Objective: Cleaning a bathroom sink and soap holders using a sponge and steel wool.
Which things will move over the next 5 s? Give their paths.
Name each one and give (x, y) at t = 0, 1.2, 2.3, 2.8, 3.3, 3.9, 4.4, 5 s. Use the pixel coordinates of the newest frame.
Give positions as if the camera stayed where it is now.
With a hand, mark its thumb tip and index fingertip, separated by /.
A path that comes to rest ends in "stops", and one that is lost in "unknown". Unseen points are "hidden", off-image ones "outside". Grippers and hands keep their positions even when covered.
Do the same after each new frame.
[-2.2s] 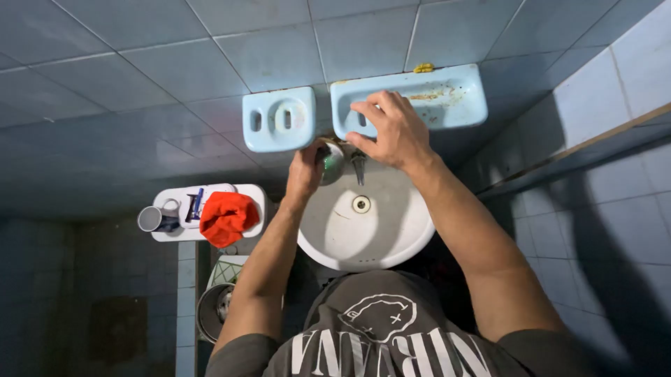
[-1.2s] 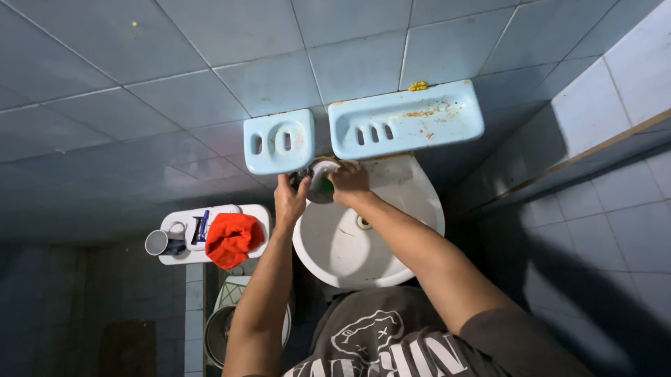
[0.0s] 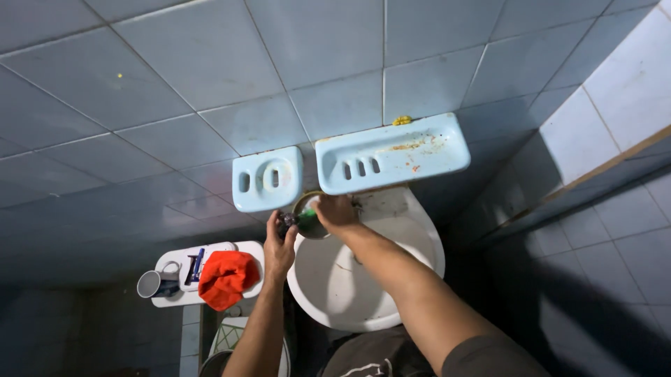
steel wool scrubber: (285, 223) (285, 222) (311, 210) (331, 215) (343, 213) (339, 213) (336, 214) (333, 209)
left hand: (294, 227)/(276, 211) (294, 219)/(278, 209) (320, 214)/(314, 198) (319, 220)/(324, 205) (315, 214)/(313, 199) (308, 206)/(309, 205) (304, 204)/(304, 190) (310, 203)/(310, 199)
right hand: (311, 203)/(319, 193) (318, 210)/(325, 193) (324, 210)/(322, 201) (340, 209)/(343, 207) (342, 211)/(345, 203) (344, 216)/(346, 201) (341, 216)/(345, 207) (341, 211)/(341, 202)

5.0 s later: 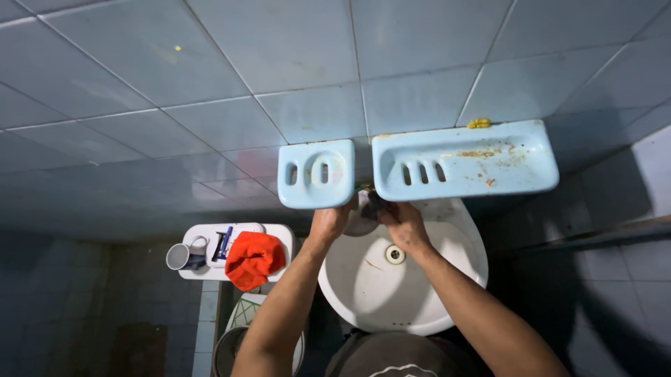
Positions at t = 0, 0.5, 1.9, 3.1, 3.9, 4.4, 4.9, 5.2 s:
green sponge: hidden hidden (479, 132) (515, 127) hidden hidden hidden (438, 127)
steel wool scrubber: (374, 207) (375, 215) (495, 146) (545, 150) (533, 149) (519, 155) stops
left hand: (351, 198)/(351, 194) (352, 201)/(353, 190) (474, 140)/(454, 132) (500, 129)/(492, 121) (479, 131)/(460, 129) (473, 138)/(467, 128) (454, 134)/(446, 130) (429, 138)/(429, 122)
right hand: (382, 211)/(383, 201) (377, 222)/(378, 203) (502, 156)/(504, 138) (549, 160)/(558, 139) (540, 157)/(545, 138) (524, 159)/(530, 142) (521, 161)/(530, 142) (519, 154)/(533, 141)

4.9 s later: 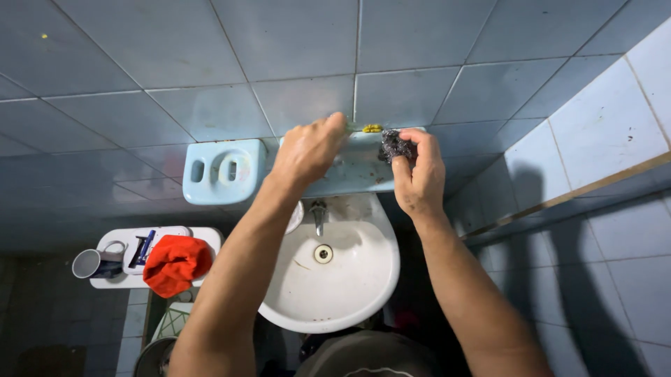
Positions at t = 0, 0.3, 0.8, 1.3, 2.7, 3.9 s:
green sponge: hidden (317, 123) (276, 229) (286, 207) (280, 217) (280, 217)
steel wool scrubber: (396, 147) (398, 144) (330, 232) (323, 237) (315, 138) (310, 141)
left hand: (342, 131)/(336, 127) (309, 134)/(310, 118) (285, 238)/(277, 224) (283, 219)/(283, 198) (300, 153)/(306, 138) (298, 154)/(307, 139)
right hand: (399, 154)/(404, 136) (399, 148)/(410, 135) (332, 242)/(340, 225) (326, 245)/(335, 234) (391, 161)/(405, 122) (385, 166)/(405, 127)

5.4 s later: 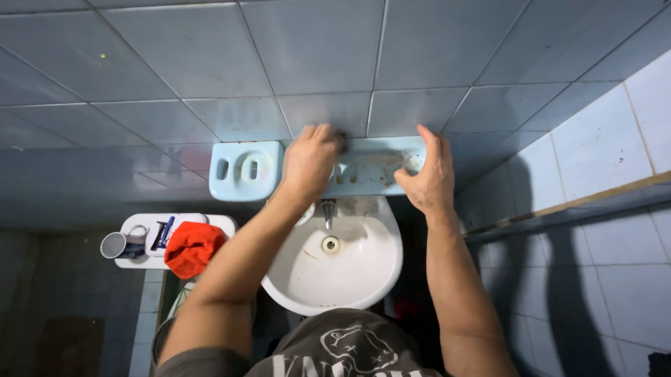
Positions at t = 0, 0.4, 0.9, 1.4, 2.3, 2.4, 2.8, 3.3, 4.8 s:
steel wool scrubber: (339, 139) (307, 141) (344, 140) (338, 144) (438, 145) (436, 145) (344, 149) (315, 143) (382, 157)
left hand: (333, 154)/(336, 149) (301, 143)/(304, 139) (332, 151)/(342, 143) (326, 161)/(331, 153) (434, 158)/(428, 156) (426, 159)/(422, 156) (333, 160)/(339, 155) (304, 147)/(308, 141) (321, 207)/(316, 201)
right hand: (405, 167)/(423, 127) (406, 169)/(418, 130) (403, 168)/(418, 128) (407, 169)/(437, 130) (441, 154)/(441, 136) (443, 152)/(443, 137) (427, 154)/(429, 137) (406, 156)/(402, 137) (368, 170)/(384, 152)

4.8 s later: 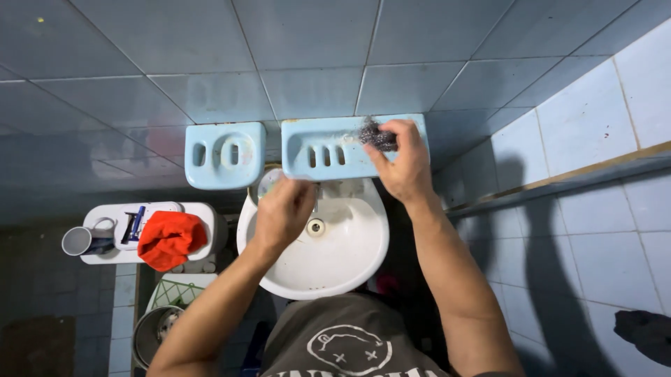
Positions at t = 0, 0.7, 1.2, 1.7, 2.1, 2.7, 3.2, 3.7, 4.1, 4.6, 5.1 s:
green sponge: hidden hidden (310, 208) (395, 138) (431, 119) (426, 141) (405, 147) hidden hidden hidden hidden
steel wool scrubber: (377, 135) (387, 133) (409, 122) (458, 129) (460, 130) (462, 128) (453, 124) (440, 122) (444, 122) (425, 123) (443, 133)
left hand: (314, 192)/(309, 187) (276, 192)/(274, 185) (319, 215)/(303, 207) (396, 145)/(393, 129) (434, 126)/(437, 112) (435, 148)/(430, 137) (429, 153)/(417, 148) (364, 147)/(346, 168) (421, 133)/(424, 150) (352, 147)/(366, 114) (365, 144)/(359, 154)
right hand: (362, 150)/(379, 130) (375, 139)/(397, 125) (396, 130)/(415, 105) (446, 138)/(473, 120) (454, 141)/(480, 122) (457, 138)/(477, 123) (450, 134)/(472, 121) (431, 131)/(449, 114) (439, 130)/(459, 114) (414, 131)/(435, 115) (444, 146)/(457, 130)

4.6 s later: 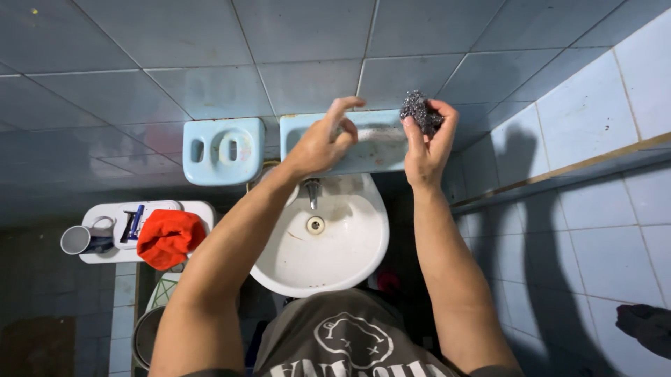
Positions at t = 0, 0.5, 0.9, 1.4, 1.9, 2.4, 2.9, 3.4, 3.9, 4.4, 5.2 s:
green sponge: hidden hidden (393, 111) (357, 112) (322, 114) (310, 143) (277, 209) (275, 188) (289, 189) (225, 134) (232, 110)
steel wool scrubber: (420, 112) (438, 122) (456, 124) (453, 111) (436, 113) (402, 133) (314, 223) (317, 222) (319, 218) (314, 224) (316, 218)
left hand: (348, 136)/(361, 103) (360, 133)/(355, 143) (400, 112)/(392, 121) (406, 132)/(419, 120) (317, 133)/(318, 113) (312, 147)/(307, 135) (270, 218)/(271, 209) (270, 191)/(276, 174) (276, 197)/(285, 183) (219, 141)/(226, 126) (253, 105)/(245, 96)
right hand: (409, 121)/(430, 103) (439, 134)/(452, 118) (458, 130)/(459, 123) (462, 119)/(472, 112) (436, 121)/(448, 113) (385, 141)/(407, 137) (307, 232)/(321, 222) (313, 233)/(324, 224) (314, 229)/(325, 219) (310, 236)/(321, 226) (311, 230)/(321, 219)

